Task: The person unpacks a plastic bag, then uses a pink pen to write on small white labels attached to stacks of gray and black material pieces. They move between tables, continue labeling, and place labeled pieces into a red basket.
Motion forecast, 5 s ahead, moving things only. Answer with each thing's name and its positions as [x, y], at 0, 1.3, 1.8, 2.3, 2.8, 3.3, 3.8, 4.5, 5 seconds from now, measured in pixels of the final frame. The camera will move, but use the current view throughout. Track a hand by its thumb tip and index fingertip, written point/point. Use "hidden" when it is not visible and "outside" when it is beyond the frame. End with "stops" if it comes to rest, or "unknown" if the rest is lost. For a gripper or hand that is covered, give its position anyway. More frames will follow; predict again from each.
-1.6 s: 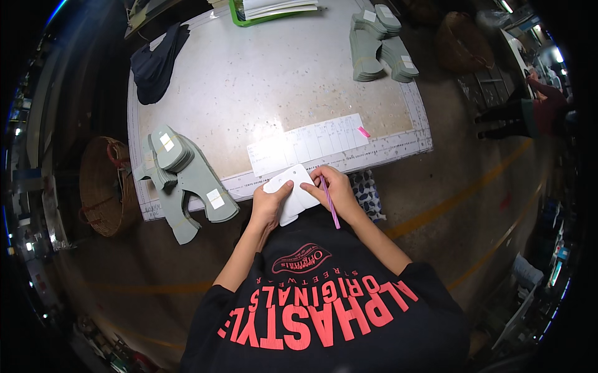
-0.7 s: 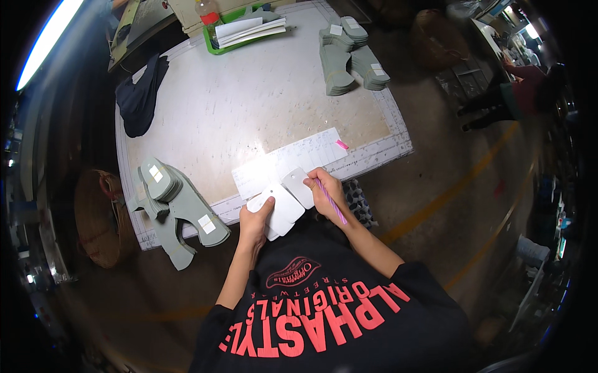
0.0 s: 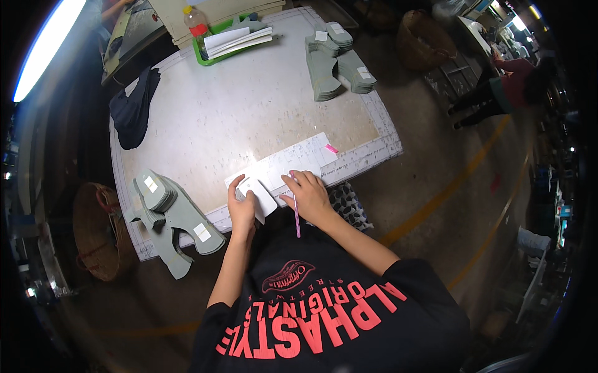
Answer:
pink pen: [296, 207] [315, 209] [335, 210] [332, 178] [325, 181] [315, 184] [316, 183] [320, 181] [323, 178]
single white paper tag: [297, 175] [297, 182] [296, 189] [290, 179] stops
left hand: [251, 191]/[246, 180] [275, 214]/[281, 190] [287, 205]/[291, 188] [295, 203]/[298, 185] [296, 202]/[296, 186] [295, 201]/[293, 187] [295, 201]/[294, 186] stops
right hand: [285, 198]/[285, 176] [318, 186]/[316, 181] [310, 185]/[311, 186] [303, 160]/[306, 169] [299, 163]/[301, 171] [293, 166]/[297, 173] [296, 163]/[300, 170] [300, 160]/[303, 168] [303, 158]/[304, 166]

